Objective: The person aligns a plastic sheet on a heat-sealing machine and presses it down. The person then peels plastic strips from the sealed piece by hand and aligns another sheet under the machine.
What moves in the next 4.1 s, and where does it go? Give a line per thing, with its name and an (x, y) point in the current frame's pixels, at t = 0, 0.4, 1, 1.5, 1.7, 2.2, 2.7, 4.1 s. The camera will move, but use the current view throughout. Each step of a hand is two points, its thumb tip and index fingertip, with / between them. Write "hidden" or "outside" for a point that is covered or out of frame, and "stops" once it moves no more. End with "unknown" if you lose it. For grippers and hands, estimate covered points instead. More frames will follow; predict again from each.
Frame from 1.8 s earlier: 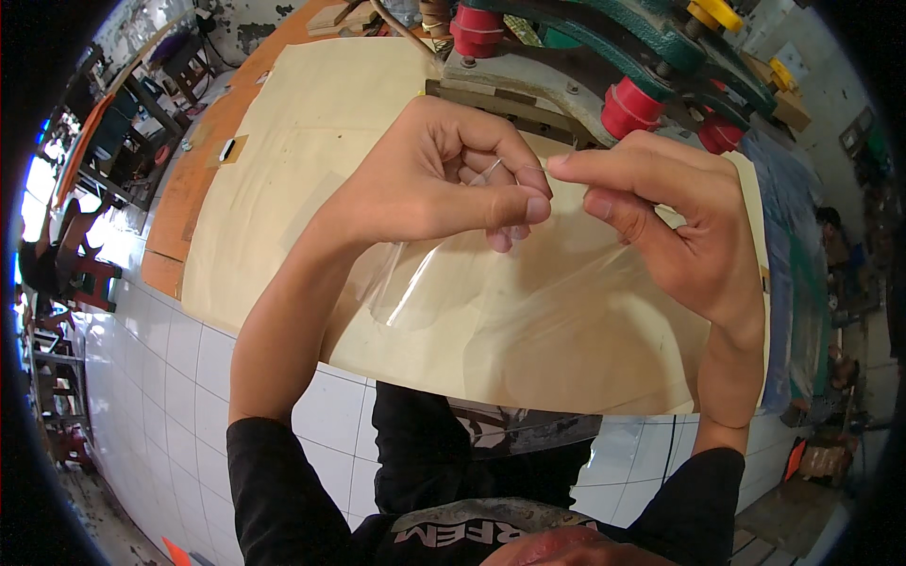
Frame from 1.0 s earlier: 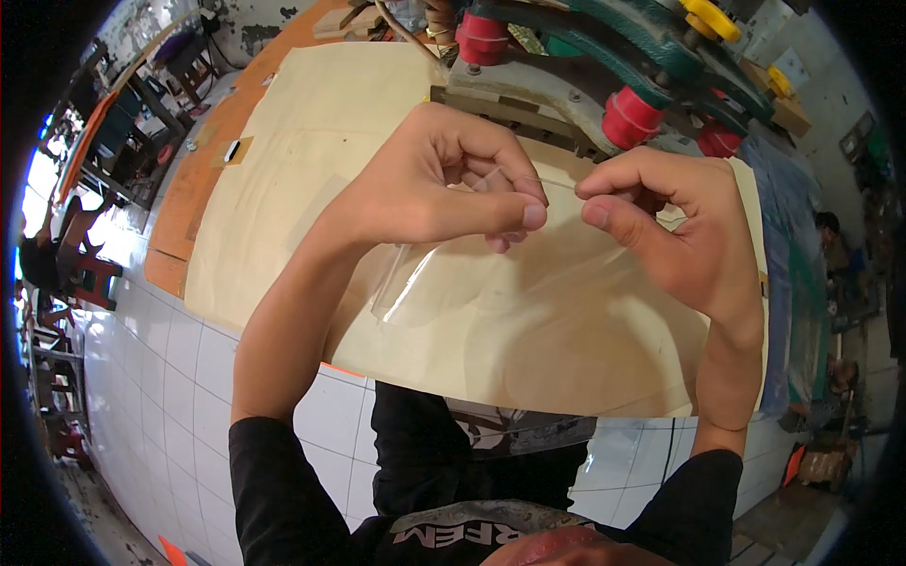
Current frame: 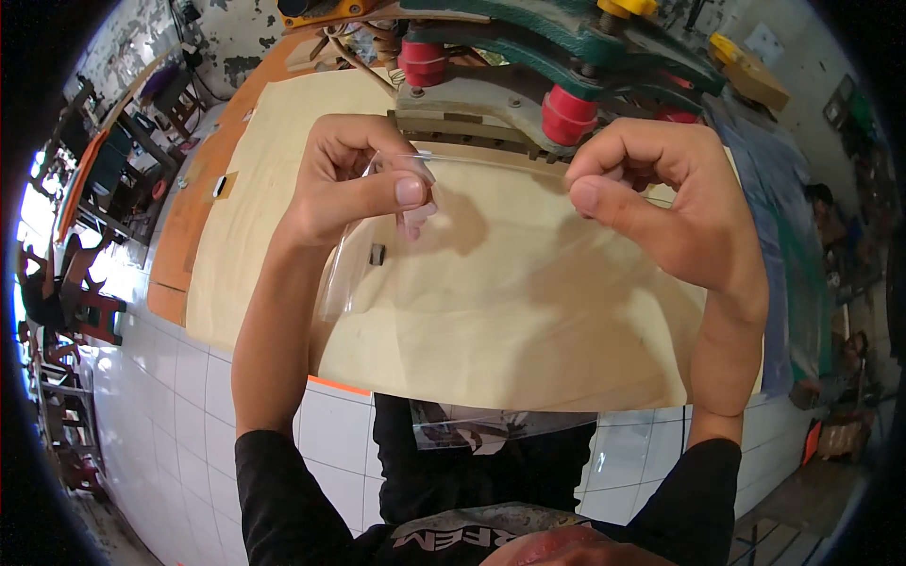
clear plastic sheet: (503, 290) (504, 289) (504, 284) (502, 283) (503, 283) (512, 281) (527, 284) (507, 277)
left hand: (412, 191)/(409, 187) (402, 184)/(400, 173) (379, 168)/(378, 169) (376, 159)/(371, 163) (372, 158)/(368, 162) (355, 160)/(360, 159) (338, 155)/(342, 160) (287, 143)/(293, 153)
right hand: (579, 196)/(585, 193) (592, 188)/(593, 189) (610, 198)/(605, 175) (634, 196)/(598, 158) (645, 197)/(597, 151) (644, 183)/(601, 149) (638, 198)/(598, 169) (631, 220)/(613, 186)

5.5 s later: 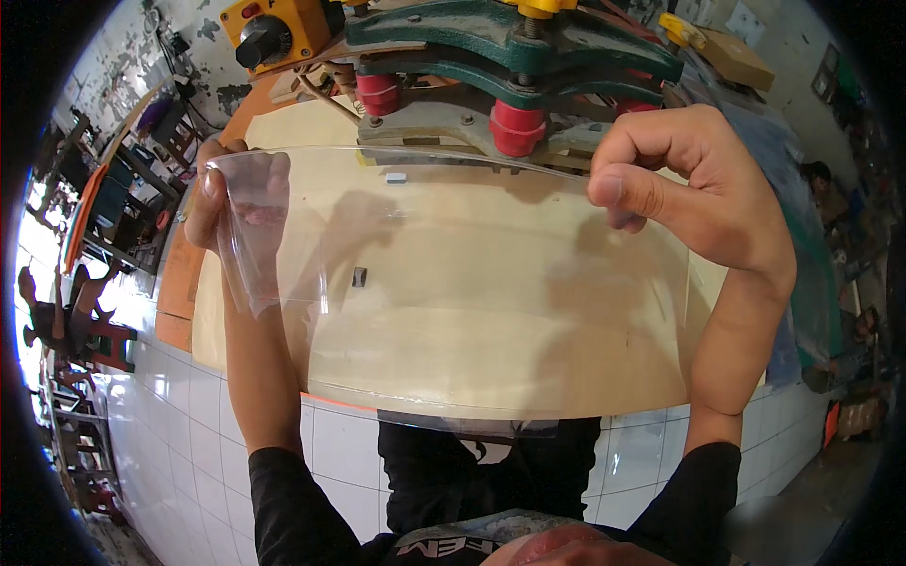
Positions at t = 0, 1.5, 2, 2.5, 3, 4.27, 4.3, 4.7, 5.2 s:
clear plastic sheet: (453, 286) (505, 268) (497, 273) (460, 280) (436, 285) (424, 291) (424, 292) (436, 306) (468, 330)
left hand: (210, 176)/(215, 185) (189, 170)/(203, 160) (191, 175)/(202, 172) (213, 171)/(215, 181) (236, 169)/(241, 182) (250, 178)/(262, 179) (250, 177)/(262, 179) (237, 187)/(271, 183) (405, 509)/(406, 438)
right hand: (592, 187)/(611, 201) (686, 216)/(682, 204) (668, 210)/(664, 197) (613, 199)/(616, 201) (575, 201)/(580, 199) (550, 199)/(513, 169) (550, 200)/(513, 169) (548, 191)/(533, 172) (571, 189)/(548, 176)

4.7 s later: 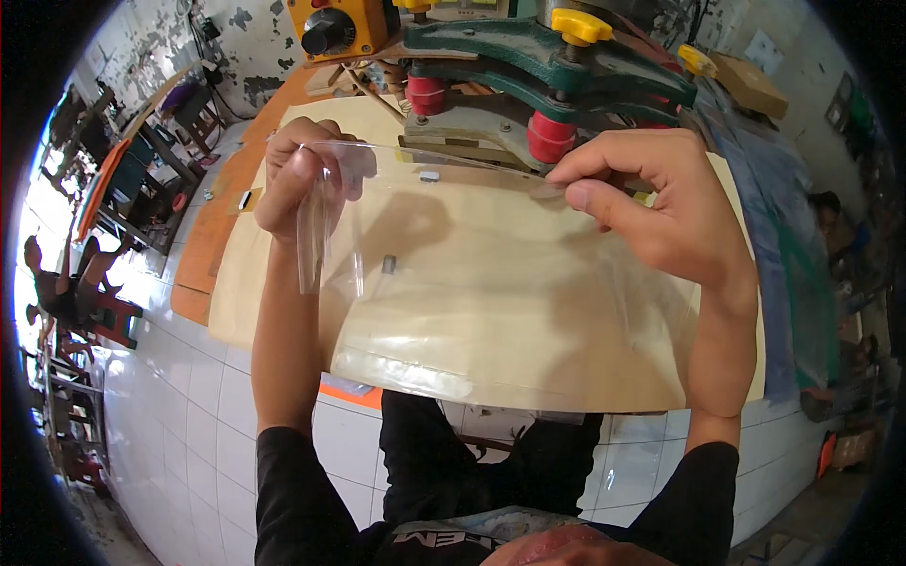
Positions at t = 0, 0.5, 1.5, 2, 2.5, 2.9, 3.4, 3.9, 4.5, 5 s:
clear plastic sheet: (474, 283) (501, 307) (535, 319) (532, 340) (531, 353) (512, 352) (501, 357) (497, 355) (534, 328) (476, 402)
left hand: (299, 159)/(328, 160) (427, 473)/(436, 403) (552, 323)/(530, 303) (536, 352)/(549, 327) (502, 375)/(527, 362) (498, 374)/(490, 329) (483, 382)/(481, 373) (491, 394)/(483, 379) (574, 475)/(554, 449) (475, 422)/(501, 404)
right hand: (578, 192)/(566, 176) (598, 191)/(580, 179) (631, 258)/(597, 218) (630, 280)/(602, 236) (632, 316)/(603, 261) (627, 307)/(601, 278) (620, 340)/(599, 307) (621, 327)/(593, 305) (640, 245)/(629, 234) (587, 414)/(560, 398)

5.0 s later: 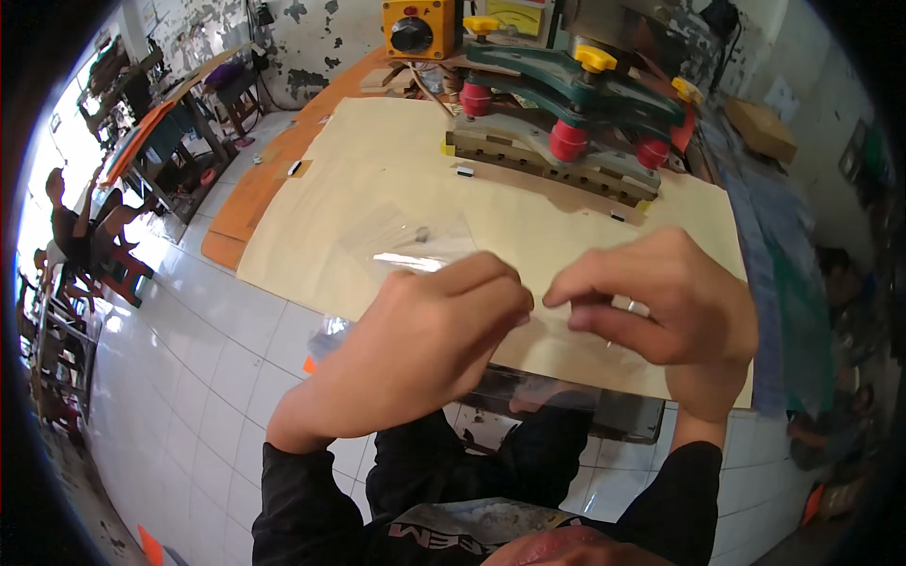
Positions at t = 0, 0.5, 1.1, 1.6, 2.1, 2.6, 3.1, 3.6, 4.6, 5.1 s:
clear plastic sheet: (495, 304) (507, 377) (583, 372) (598, 297) (550, 294) (522, 295) (504, 287) stops
left hand: (490, 332)/(514, 311) (488, 495)/(511, 483) (527, 368)/(556, 371) (467, 257)/(480, 241) (398, 196)/(394, 203) (415, 184)/(399, 194) (424, 177)/(397, 181) (425, 177)/(397, 179) (431, 171)/(402, 175) (431, 168)/(403, 172)
right hand: (583, 323)/(562, 297) (514, 359)/(494, 342) (729, 327)/(722, 323) (804, 237)/(788, 240) (761, 271)/(752, 278) (673, 255)/(678, 263) (672, 247)/(680, 253) (679, 248)/(683, 254) (683, 248)/(689, 256) (685, 246)/(691, 256)

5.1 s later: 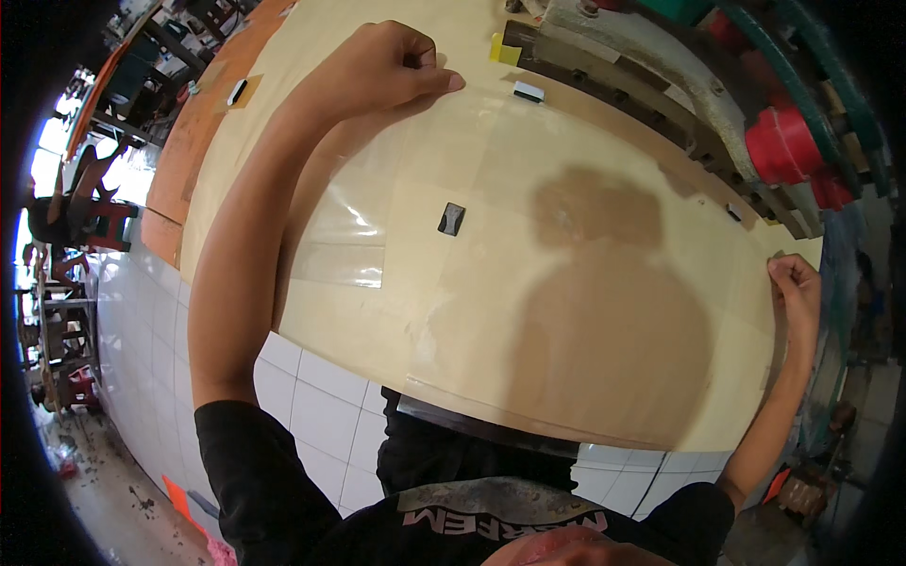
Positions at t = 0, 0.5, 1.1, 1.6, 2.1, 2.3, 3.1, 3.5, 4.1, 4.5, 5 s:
clear plastic sheet: (552, 272) (552, 272) (550, 278) (568, 283) (572, 282) (573, 283) (570, 283) (567, 283) stops

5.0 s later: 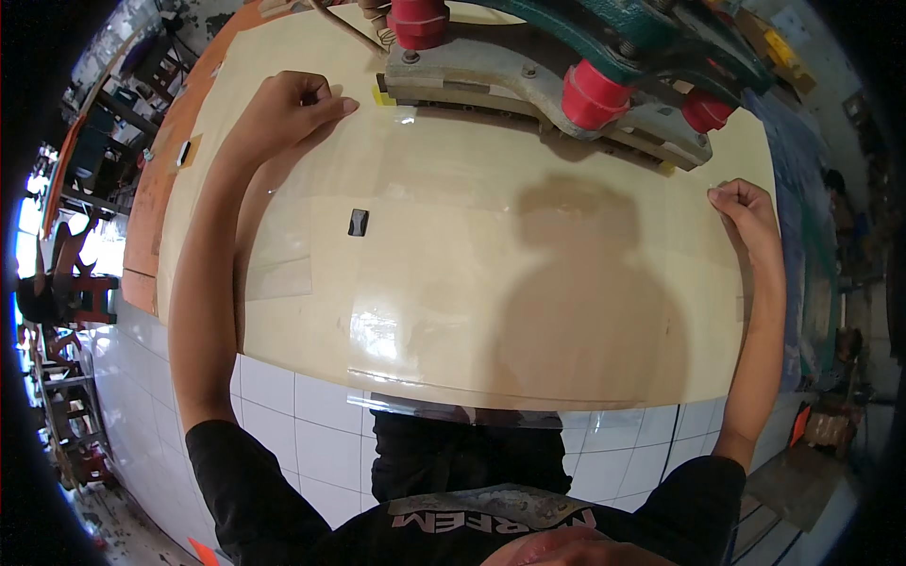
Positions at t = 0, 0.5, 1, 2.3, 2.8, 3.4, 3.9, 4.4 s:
clear plastic sheet: (503, 260) (496, 260) (492, 256) (504, 258) (512, 245) (510, 238) (514, 248) (514, 251)
left hand: (353, 104)/(313, 121) (349, 104)/(308, 119) (353, 104)/(317, 121) (343, 99)/(308, 119) (337, 106)/(315, 113) (194, 168)/(177, 143) (214, 228)/(188, 199) (197, 229)/(203, 251)
right hand: (711, 194)/(718, 201) (709, 192)/(716, 198) (706, 189)/(714, 195) (704, 189)/(709, 196) (721, 203)/(719, 197) (795, 262)/(817, 242) (766, 302)/(769, 297) (778, 305)/(771, 301)

